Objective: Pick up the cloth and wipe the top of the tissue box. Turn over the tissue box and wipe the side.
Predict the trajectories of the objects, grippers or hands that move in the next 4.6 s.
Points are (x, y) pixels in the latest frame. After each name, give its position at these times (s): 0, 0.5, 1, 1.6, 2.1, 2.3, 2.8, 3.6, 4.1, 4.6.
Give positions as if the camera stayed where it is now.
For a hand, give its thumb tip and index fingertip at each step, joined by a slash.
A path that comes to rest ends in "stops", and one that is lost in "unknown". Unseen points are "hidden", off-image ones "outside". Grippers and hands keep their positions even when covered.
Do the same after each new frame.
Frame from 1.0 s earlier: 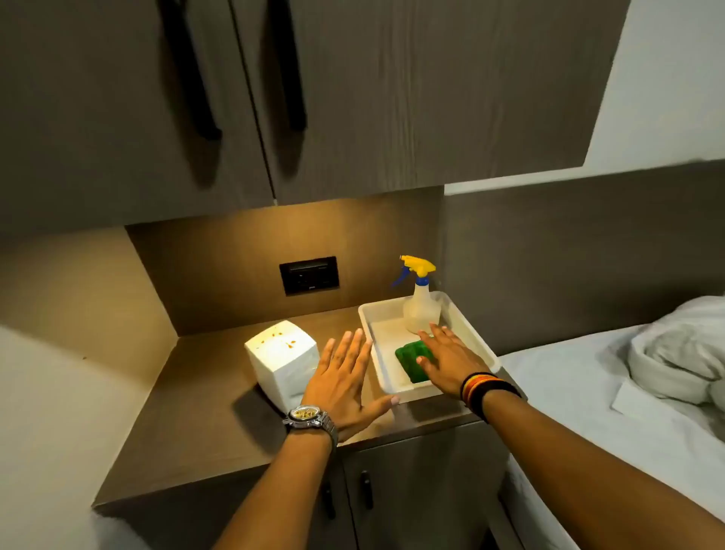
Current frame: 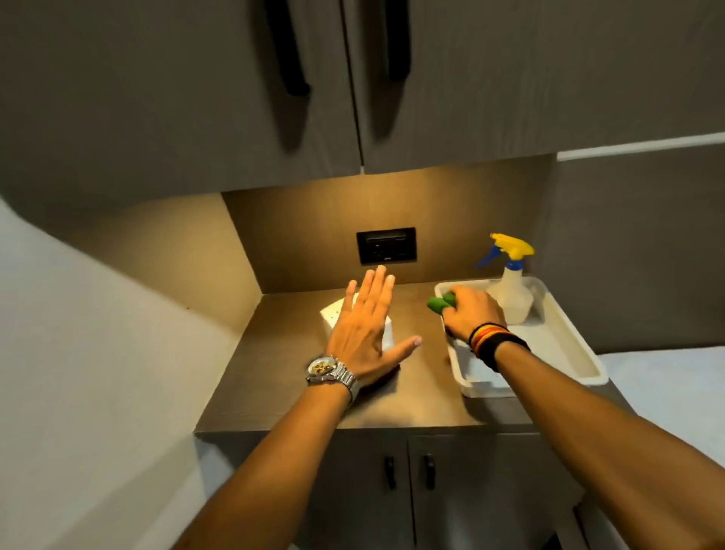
green cloth: (443, 303) (349, 313) (357, 314) (348, 300) (346, 299) (339, 304) (336, 300) (347, 320) (411, 345) (377, 337)
white tissue box: (356, 329) (356, 329) (350, 343) (351, 341) (356, 340) (357, 340) (357, 338) (356, 341) (346, 343) (353, 343)
left hand: (420, 336)/(389, 276) (368, 367)/(310, 320) (377, 353)/(314, 309) (380, 351)/(319, 310) (381, 355)/(319, 313) (382, 350)/(321, 314) (381, 352)/(322, 314) (377, 357)/(322, 316) (353, 367)/(315, 300) (364, 320)/(361, 300)
right hand: (445, 306)/(448, 309) (352, 331)/(339, 307) (343, 341)/(342, 309) (336, 318)/(328, 302) (341, 316)/(327, 299) (339, 321)/(321, 304) (340, 313)/(319, 304) (365, 332)/(337, 329) (425, 342)/(410, 321) (377, 353)/(387, 323)

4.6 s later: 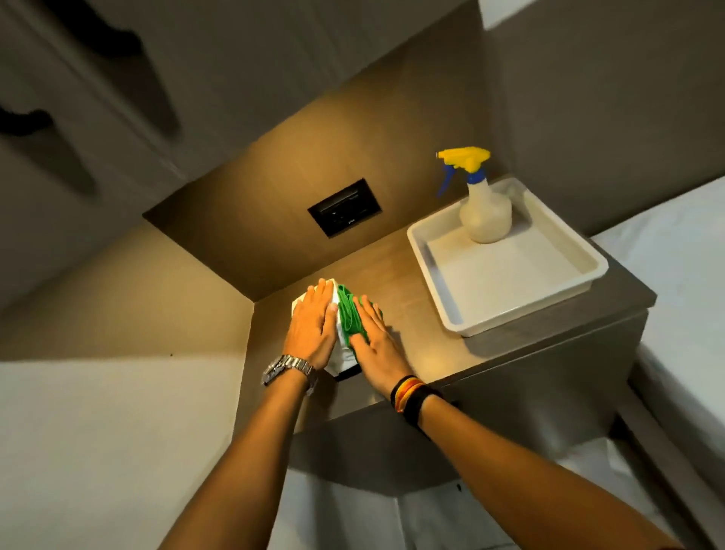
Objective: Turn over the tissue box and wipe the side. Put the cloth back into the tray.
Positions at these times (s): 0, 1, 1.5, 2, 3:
green cloth: (352, 314) (353, 303) (355, 310) (352, 304) (488, 272)
left hand: (331, 303)/(326, 281) (329, 310)/(325, 286) (329, 310)/(326, 285) (328, 310)/(324, 286) (449, 302)/(433, 274)
right hand: (355, 332)/(357, 296) (354, 328)/(351, 291) (356, 332)/(355, 298) (354, 324)/(349, 293) (478, 296)/(471, 269)

